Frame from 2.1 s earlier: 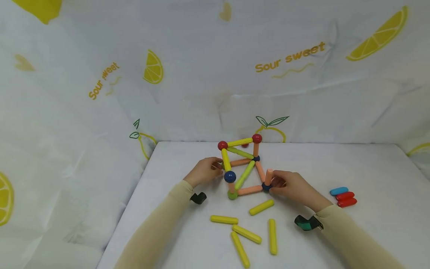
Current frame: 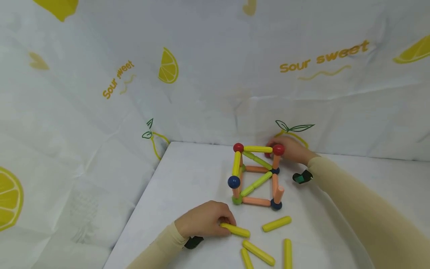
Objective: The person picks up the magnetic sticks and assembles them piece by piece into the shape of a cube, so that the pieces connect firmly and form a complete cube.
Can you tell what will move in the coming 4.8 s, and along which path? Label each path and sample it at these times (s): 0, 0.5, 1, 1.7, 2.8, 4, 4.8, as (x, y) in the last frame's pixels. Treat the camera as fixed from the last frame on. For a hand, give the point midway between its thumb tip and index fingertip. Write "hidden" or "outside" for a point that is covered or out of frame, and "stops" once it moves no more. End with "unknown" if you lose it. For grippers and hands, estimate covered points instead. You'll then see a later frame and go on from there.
red magnetic ball: (268, 153) (300, 170) (291, 190) (284, 188) (280, 188) stops
long yellow magnetic stick: (235, 230) (250, 219) (262, 198) (260, 185) (257, 185) stops
short red magnetic stick: (392, 240) (392, 240) (392, 240) (392, 240) (392, 240) hidden (382, 240)
left hand: (237, 231) (251, 224) (263, 203) (260, 187) (255, 186) (279, 230) (276, 232)
right hand: (275, 152) (304, 171) (295, 192) (288, 190) (285, 190) (365, 212) (383, 239)

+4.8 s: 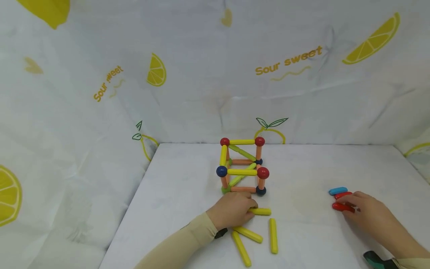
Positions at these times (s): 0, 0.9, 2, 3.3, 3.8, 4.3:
long yellow magnetic stick: (258, 211) (250, 200) (242, 189) hidden hidden hidden
short red magnetic stick: (343, 207) (273, 199) (256, 189) (252, 179) (251, 178) (249, 177)
left hand: (260, 214) (254, 201) (245, 192) (251, 184) (249, 183) (247, 182)
right hand: (346, 209) (274, 204) (262, 195) (265, 171) (263, 174) (260, 175)

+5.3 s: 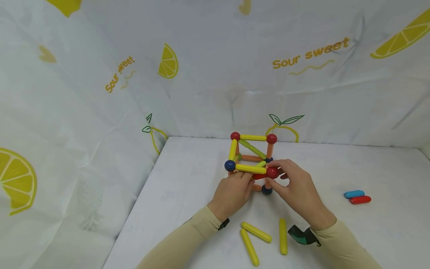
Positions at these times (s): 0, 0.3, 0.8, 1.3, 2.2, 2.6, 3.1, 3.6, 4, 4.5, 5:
magnetic cube frame: (252, 163) (252, 163) (252, 163) (256, 162) (261, 164) stops
red magnetic ball: (272, 172) (272, 171) (272, 172) (266, 175) (239, 168) stops
long yellow magnetic stick: (251, 169) (251, 169) (251, 169) (247, 164) (241, 153) (244, 151) stops
long yellow magnetic stick: hidden (248, 179) (243, 179) (241, 174) hidden hidden hidden hidden hidden hidden hidden
long yellow magnetic stick: (257, 232) (257, 232) (257, 232) (257, 232) (257, 232) (257, 232) (260, 231) (266, 191) (267, 175) (265, 168) (265, 167)
left hand: (259, 181) (256, 185) (233, 186) (233, 174) (238, 168) (250, 213) (268, 235) (276, 195) (277, 180) (272, 171) (274, 169)
right hand: (273, 174) (278, 165) (281, 149) (285, 164) (288, 188) (299, 163) (289, 168) stops

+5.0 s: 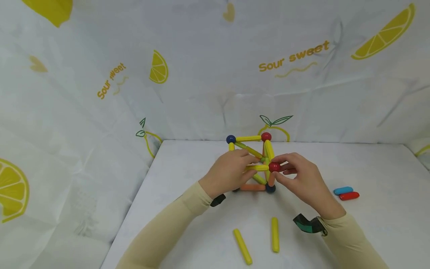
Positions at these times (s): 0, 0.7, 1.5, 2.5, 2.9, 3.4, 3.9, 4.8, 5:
long yellow magnetic stick: (243, 247) (244, 248) (252, 208) (250, 199) (253, 201) (251, 156) stops
short red magnetic stick: (349, 196) (349, 197) (349, 199) (277, 198) (277, 195) (266, 145) (261, 141) (258, 144) (258, 145)
left hand: (263, 169) (249, 245) (259, 212) (263, 199) (262, 201) (258, 162) (258, 156) stops
right hand: (278, 169) (333, 181) (352, 202) (277, 204) (276, 200) (270, 150) (266, 143) (262, 148) (263, 147)

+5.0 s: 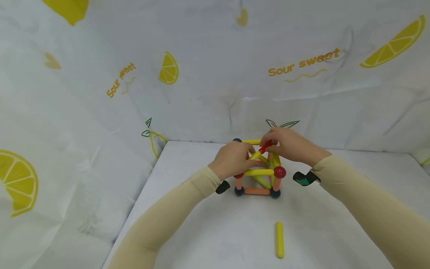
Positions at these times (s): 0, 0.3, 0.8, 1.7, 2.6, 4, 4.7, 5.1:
long yellow magnetic stick: (280, 240) (280, 240) (280, 240) (271, 224) (258, 199) (258, 196) (257, 188) hidden
short blue magnetic stick: (347, 195) (347, 195) (347, 195) (326, 198) (282, 199) (277, 192) (270, 186) (270, 183)
left hand: (263, 161) (254, 161) (281, 235) (278, 230) (271, 199) (270, 199) (265, 190) (272, 187)
right hand: (269, 151) (287, 153) (341, 185) (327, 201) (282, 204) (282, 195) (279, 190) (282, 185)

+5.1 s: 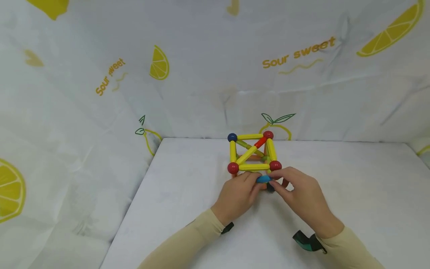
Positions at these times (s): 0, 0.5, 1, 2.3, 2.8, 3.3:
red magnetic ball: (232, 168) (233, 168) (231, 166) (227, 163) stops
long yellow magnetic stick: (254, 167) (254, 167) (252, 166) (248, 164) stops
short blue magnetic stick: (264, 179) (265, 175) (263, 174) (258, 171) stops
left hand: (268, 183) (267, 181) (264, 181) (257, 177) (256, 175) (253, 173)
right hand: (277, 181) (277, 171) (276, 171) (274, 170) (273, 170) (271, 168)

